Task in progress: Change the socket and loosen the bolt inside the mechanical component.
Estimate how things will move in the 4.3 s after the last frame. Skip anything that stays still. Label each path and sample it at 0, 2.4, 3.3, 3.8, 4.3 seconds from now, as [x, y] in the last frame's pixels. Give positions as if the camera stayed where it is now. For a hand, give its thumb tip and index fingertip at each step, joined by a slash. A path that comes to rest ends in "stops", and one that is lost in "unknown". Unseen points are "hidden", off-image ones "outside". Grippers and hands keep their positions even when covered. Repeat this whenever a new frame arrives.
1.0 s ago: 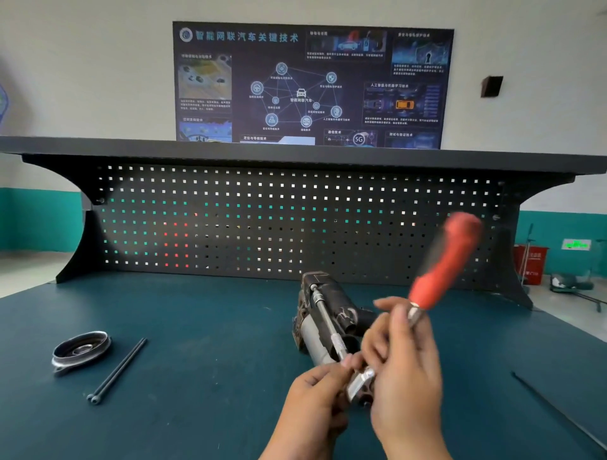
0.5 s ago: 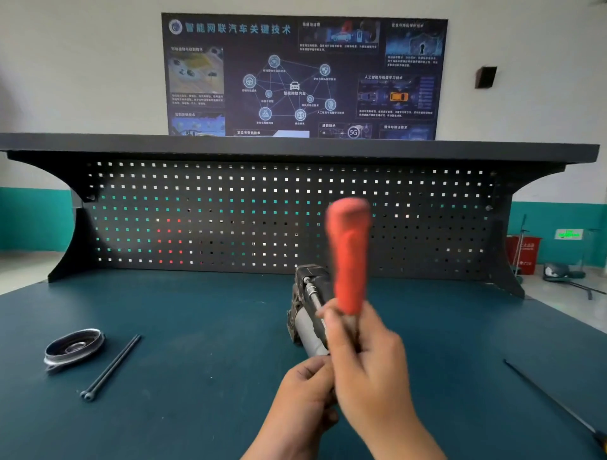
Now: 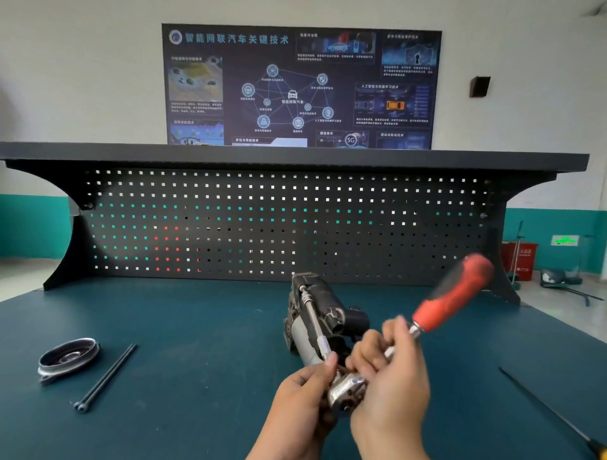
red-handled ratchet wrench with socket extension: [420, 324] [311, 345] [292, 349] [421, 322] [339, 325]
left hand: [340, 359]/[341, 379] [345, 380]/[354, 371] unknown
right hand: [383, 311]/[383, 344] [296, 353]/[282, 332] [284, 354]/[271, 320] [404, 316]/[384, 327] [316, 335]/[297, 318]

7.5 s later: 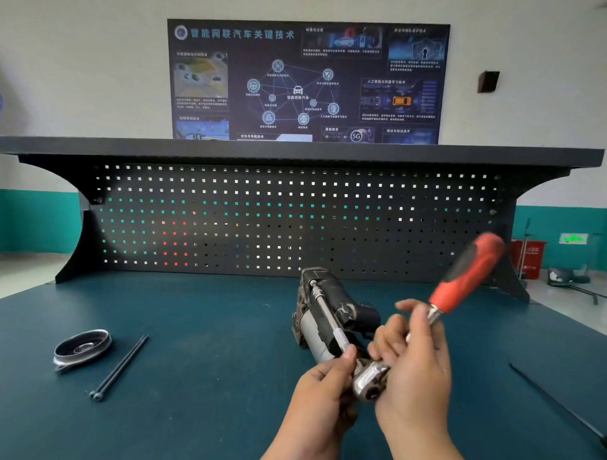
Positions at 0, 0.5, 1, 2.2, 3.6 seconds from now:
red-handled ratchet wrench with socket extension: [437, 307] [395, 299] [449, 322] [383, 305] [447, 322]
right hand: [410, 297]/[392, 310] [374, 301]/[360, 305] [426, 308]/[406, 317] [361, 308]/[347, 313] [421, 309]/[405, 322]

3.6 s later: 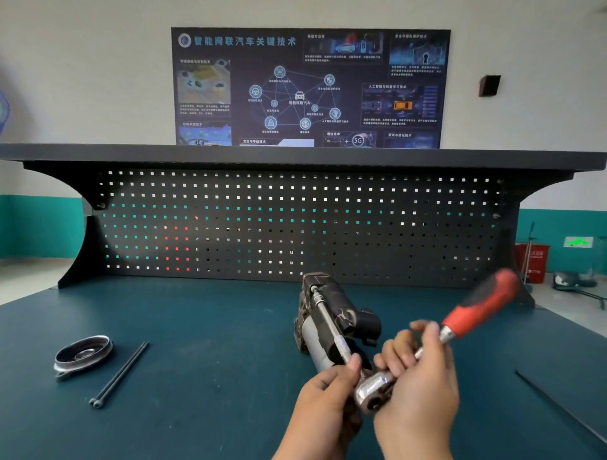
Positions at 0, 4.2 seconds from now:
red-handled ratchet wrench with socket extension: [451, 329] [425, 316]
left hand: [367, 376]/[364, 391] [363, 364]/[354, 394]
right hand: [423, 315]/[407, 329] [398, 300]/[381, 323]

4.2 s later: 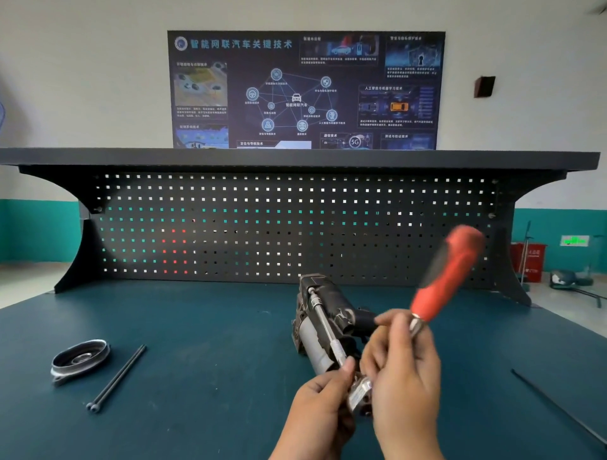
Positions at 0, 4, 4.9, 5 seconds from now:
red-handled ratchet wrench with socket extension: [420, 316] [365, 325] [344, 294] [378, 266]
right hand: [393, 300]/[376, 323] [339, 325]/[323, 329] [329, 310]/[312, 306] [352, 271]/[339, 289]

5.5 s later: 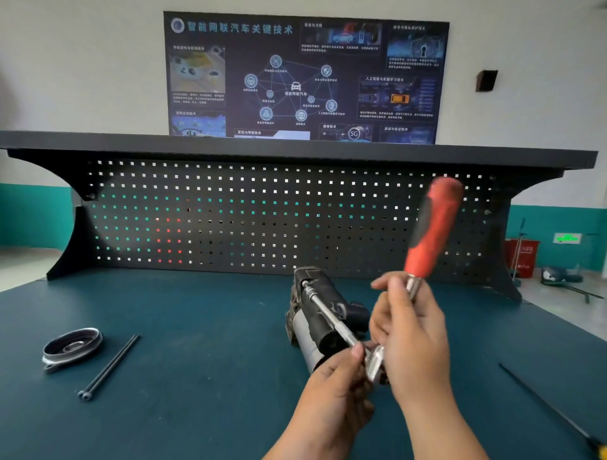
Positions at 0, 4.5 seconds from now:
red-handled ratchet wrench with socket extension: [415, 274] [331, 328]
left hand: [373, 348]/[386, 362] [353, 358]/[358, 371]
right hand: [392, 275]/[381, 293] [309, 349]/[289, 337]

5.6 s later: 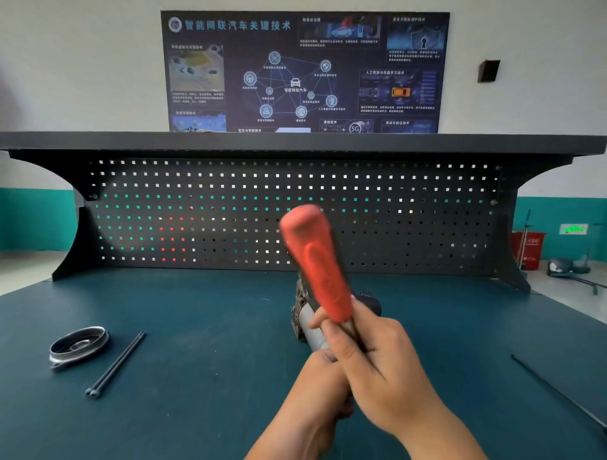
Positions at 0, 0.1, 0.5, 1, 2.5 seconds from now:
red-handled ratchet wrench with socket extension: [341, 316] [338, 318] [457, 296] [392, 295] [347, 318]
left hand: [370, 358]/[386, 365] [373, 354]/[390, 361] [383, 340]/[367, 362] [382, 358]/[380, 387] [375, 353]/[378, 364]
right hand: [329, 320]/[317, 321] [322, 323]/[313, 324] [435, 288]/[421, 302] [364, 299]/[347, 318] [338, 319]/[323, 330]

